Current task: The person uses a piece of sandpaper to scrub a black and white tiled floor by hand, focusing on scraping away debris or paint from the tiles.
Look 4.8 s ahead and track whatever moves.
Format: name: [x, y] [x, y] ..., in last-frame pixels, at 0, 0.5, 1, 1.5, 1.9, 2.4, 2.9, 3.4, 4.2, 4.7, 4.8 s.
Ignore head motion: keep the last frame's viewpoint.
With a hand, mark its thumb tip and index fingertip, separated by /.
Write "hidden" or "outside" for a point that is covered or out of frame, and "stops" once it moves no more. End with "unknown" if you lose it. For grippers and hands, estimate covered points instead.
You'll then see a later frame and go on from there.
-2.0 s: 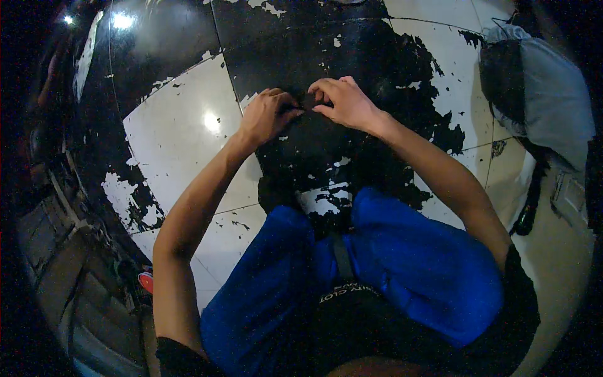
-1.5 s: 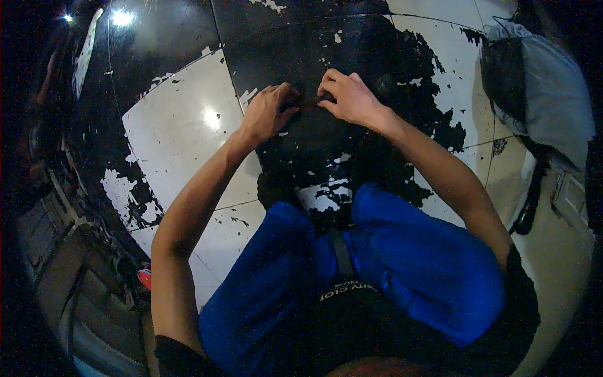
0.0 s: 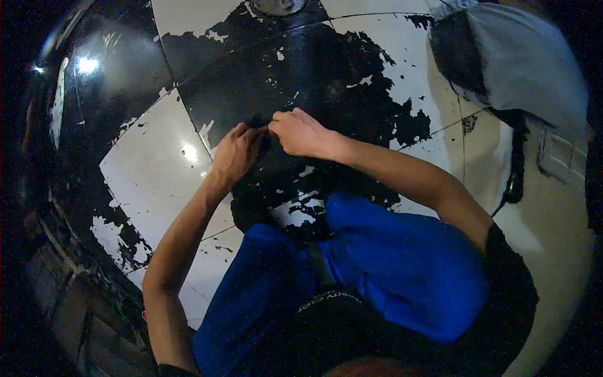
small grey piece of sandpaper: [266, 133] [276, 133] [263, 111] [246, 69] [244, 66] [268, 127] [266, 122] [265, 86] [278, 76] [280, 53] [275, 78]
left hand: [260, 139]/[264, 129] [270, 157]/[276, 139] [274, 134]/[267, 120] [253, 87]/[246, 78] [238, 82]/[238, 65] [258, 151]/[260, 133] [258, 142]/[260, 128] [251, 94]/[259, 83] [263, 90]/[261, 62] [224, 110]/[217, 85] [225, 112]/[217, 87]
right hand: [281, 137]/[277, 133] [290, 161]/[287, 150] [279, 126]/[277, 121] [264, 84]/[253, 77] [259, 76]/[248, 62] [279, 140]/[269, 123] [279, 131]/[266, 113] [274, 98]/[266, 77] [291, 90]/[275, 69] [271, 82]/[280, 49] [273, 107]/[273, 74]

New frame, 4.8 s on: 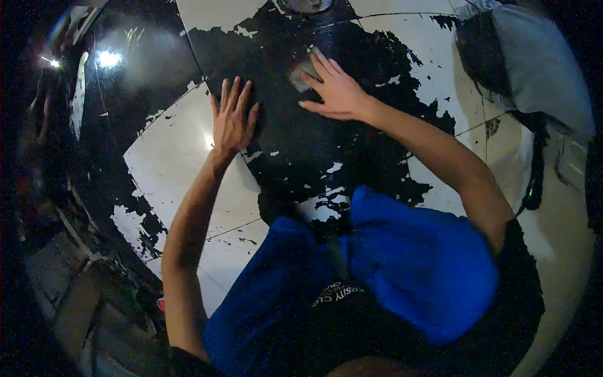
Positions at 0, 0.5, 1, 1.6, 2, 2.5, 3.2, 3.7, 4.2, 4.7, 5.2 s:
small grey piece of sandpaper: [306, 74] [312, 59] [326, 101] [329, 106] [329, 106] [329, 106] [328, 105] [330, 105] [328, 95] stops
left hand: [255, 106]/[248, 81] [251, 116]/[246, 92] [307, 79]/[305, 51] [320, 68]/[310, 43] [325, 68]/[311, 43] [323, 67]/[309, 42] [319, 65]/[310, 48] [318, 67]/[311, 47] stops
right hand: [304, 103]/[304, 70] [306, 84]/[309, 56] [322, 131]/[321, 105] [324, 134]/[323, 112] [325, 135]/[323, 113] [325, 132]/[324, 112] [327, 133]/[324, 112] [328, 132]/[325, 112] [324, 115]/[322, 97] [320, 116]/[321, 96] [317, 119]/[323, 94]

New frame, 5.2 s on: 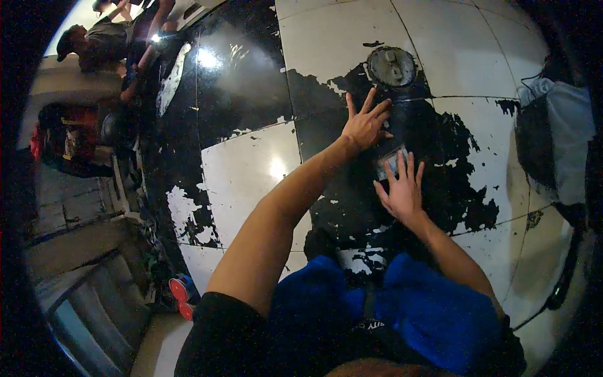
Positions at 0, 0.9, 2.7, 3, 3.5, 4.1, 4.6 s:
left hand: [390, 135]/[389, 112] [389, 136]/[386, 116] [381, 125]/[383, 109] [380, 131]/[385, 118] [382, 129]/[383, 120] [379, 125]/[382, 117] [381, 121]/[383, 115]

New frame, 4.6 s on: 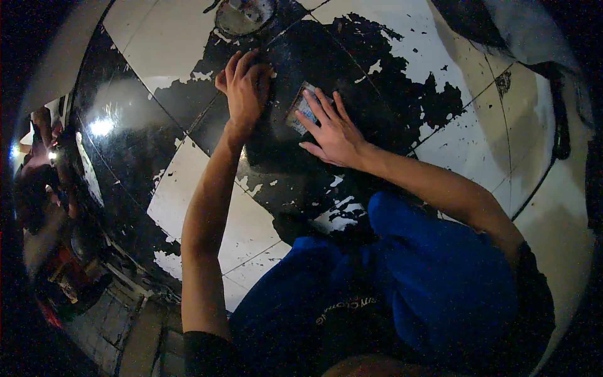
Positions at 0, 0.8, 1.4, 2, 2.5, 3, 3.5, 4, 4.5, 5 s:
left hand: [268, 73]/[266, 65] [264, 66]/[261, 55] [262, 78]/[267, 65] [265, 72]/[266, 63] [267, 67]/[262, 50] [265, 67]/[262, 55] [267, 77]/[266, 65] stops

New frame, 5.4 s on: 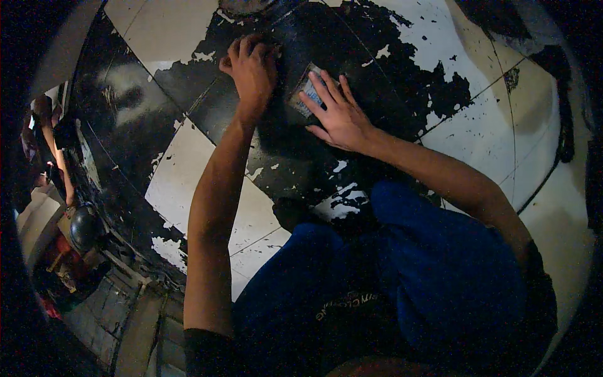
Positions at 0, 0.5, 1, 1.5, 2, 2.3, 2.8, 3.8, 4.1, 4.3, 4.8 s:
left hand: [271, 53]/[266, 46] [266, 49]/[261, 40] [263, 49]/[255, 45] [259, 47]/[254, 44] [267, 52]/[258, 49] stops

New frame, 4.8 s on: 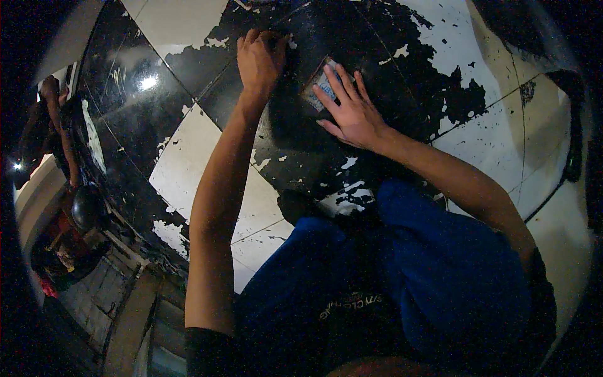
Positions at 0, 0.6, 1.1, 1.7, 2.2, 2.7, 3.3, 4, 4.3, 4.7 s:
left hand: [282, 39]/[276, 36] [288, 43]/[282, 37] [282, 42]/[279, 37] [279, 40]/[280, 33] [278, 40]/[275, 34] [269, 35]/[266, 32] [275, 46]/[271, 38] [283, 62]/[285, 41] [283, 62]/[289, 41] [281, 54]/[289, 32]

